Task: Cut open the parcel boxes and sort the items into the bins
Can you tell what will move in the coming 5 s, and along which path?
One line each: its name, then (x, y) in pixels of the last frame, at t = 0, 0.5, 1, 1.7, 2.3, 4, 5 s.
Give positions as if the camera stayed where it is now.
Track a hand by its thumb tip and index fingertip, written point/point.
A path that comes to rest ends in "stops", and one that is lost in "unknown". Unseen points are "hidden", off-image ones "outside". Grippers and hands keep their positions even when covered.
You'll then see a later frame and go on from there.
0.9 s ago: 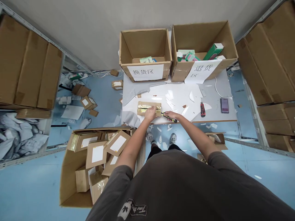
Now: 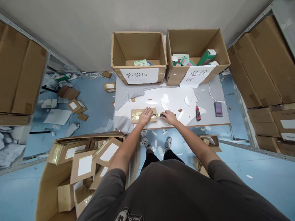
yellow and black utility knife: (164, 115) (162, 114) (163, 115) (164, 114) (159, 121) (158, 117) (148, 108)
left hand: (153, 114)/(154, 111) (152, 116)/(154, 113) (152, 115)/(154, 114) (151, 114)/(153, 112) (147, 123)/(145, 109) unknown
right hand: (162, 116)/(162, 114) (161, 116)/(160, 114) (162, 117)/(162, 114) (162, 115)/(162, 113) (153, 118)/(159, 121) (153, 114)/(155, 116) (145, 111)/(147, 108)

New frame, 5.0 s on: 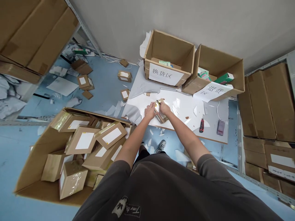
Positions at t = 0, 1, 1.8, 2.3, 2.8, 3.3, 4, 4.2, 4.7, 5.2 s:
yellow and black utility knife: (160, 105) (167, 115) (171, 122) (179, 123) (175, 126) (176, 122) (176, 128) (177, 126) (178, 122) (176, 119)
left hand: (160, 112)/(155, 102) (159, 112)/(155, 102) (158, 113)/(155, 102) (161, 119)/(168, 115) (163, 122)/(166, 116) (162, 122)/(166, 112) (165, 121)/(167, 114) (166, 116)/(168, 111) (166, 116)/(167, 108) (166, 114)/(167, 112)
right hand: (156, 107)/(160, 105) (165, 121)/(166, 116) (170, 127)/(169, 123) (178, 121)/(177, 122) (175, 121)/(173, 123) (174, 121)/(172, 122) (173, 124)/(171, 126) (176, 122)/(174, 125) (177, 119)/(175, 121) (174, 120)/(174, 118)

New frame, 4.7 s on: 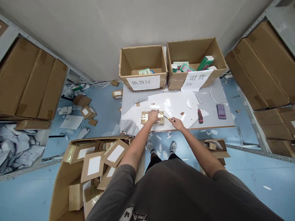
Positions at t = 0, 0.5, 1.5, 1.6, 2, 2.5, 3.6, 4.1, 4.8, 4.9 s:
yellow and black utility knife: (172, 121) (170, 120) (171, 119) (170, 119) (170, 118) (169, 115) (163, 112) (163, 107) (166, 119) (165, 118)
left hand: (159, 119)/(159, 112) (159, 117)/(160, 115) (158, 117)/(159, 114) (158, 117)/(160, 114) (157, 118)/(160, 115) (157, 118)/(159, 116) (148, 120)/(148, 113) (154, 124)/(153, 116) stops
right hand: (170, 120)/(170, 121) (168, 121)/(168, 119) (168, 121)/(168, 118) (168, 120)/(168, 118) (168, 119)/(168, 117) (168, 117)/(168, 115) (155, 112)/(158, 111) (157, 108)/(159, 107) (165, 119)/(165, 120) (164, 118)/(164, 119)

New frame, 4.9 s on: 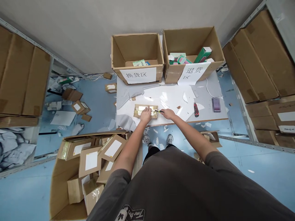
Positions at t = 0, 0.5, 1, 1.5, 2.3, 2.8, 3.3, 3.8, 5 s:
yellow and black utility knife: (162, 112) (161, 110) (162, 112) (161, 113) (167, 118) (168, 114) (166, 114) (164, 112) (179, 111)
left hand: (149, 117)/(151, 110) (149, 117)/(151, 108) (150, 118)/(153, 111) (151, 118)/(153, 113) (152, 112)/(152, 107) stops
right hand: (161, 113)/(161, 113) (161, 112)/(160, 112) (162, 112)/(162, 114) (160, 113)/(161, 115) (163, 116)/(163, 118) (165, 113)/(166, 115) (163, 114)/(165, 114) (162, 114)/(164, 112) (181, 106)/(179, 110)

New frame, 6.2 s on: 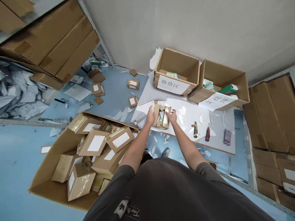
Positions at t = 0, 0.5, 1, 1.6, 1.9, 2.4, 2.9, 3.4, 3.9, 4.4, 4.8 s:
small taped cardboard parcel: (161, 116) (164, 118) (164, 118) (163, 118) (165, 119) (158, 116) (153, 112) stops
green and pink product carton: (161, 116) (161, 116) (161, 116) (161, 116) (165, 114) (158, 113) (163, 110) (182, 116) (180, 120) stops
left hand: (156, 112)/(156, 107) (165, 122)/(164, 126) (165, 130)/(165, 131) (162, 130)/(168, 130) (161, 130)/(167, 131) (156, 126)/(159, 127) (152, 124)/(154, 125) (181, 120)/(177, 112) (177, 125)/(176, 117) stops
right hand: (167, 113)/(171, 110) (174, 120)/(175, 114) (167, 117)/(163, 115) (167, 111)/(166, 107) (161, 121)/(166, 117) (155, 117)/(163, 109) (162, 113)/(170, 106) (177, 121)/(186, 114) (180, 129)/(185, 120) (177, 126)/(179, 117) (174, 125)/(179, 119)

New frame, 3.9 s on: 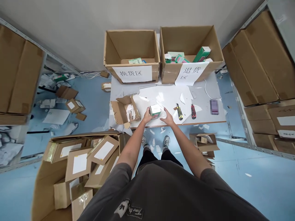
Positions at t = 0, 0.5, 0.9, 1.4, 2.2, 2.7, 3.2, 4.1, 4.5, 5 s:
green and pink product carton: (155, 110) (153, 112) stops
small shiny-capped bottle: hidden hidden hidden hidden hidden (152, 109) (151, 110) (154, 110) (154, 110) (160, 109)
left hand: (156, 116)/(153, 108) (155, 118)/(150, 105) (154, 117)/(150, 107) (151, 114)/(148, 104) (146, 105)/(147, 96) (152, 118)/(152, 105) (153, 117)/(151, 108) (155, 116)/(153, 107) (155, 116)/(153, 107) (155, 116)/(151, 104)
right hand: (160, 118)/(164, 107) (155, 117)/(155, 107) (152, 118)/(156, 109) (150, 116)/(153, 104) (151, 115)/(151, 105) (153, 112)/(151, 105) (152, 115)/(152, 110) (154, 115)/(154, 109) (154, 115)/(155, 110) (158, 114)/(155, 108)

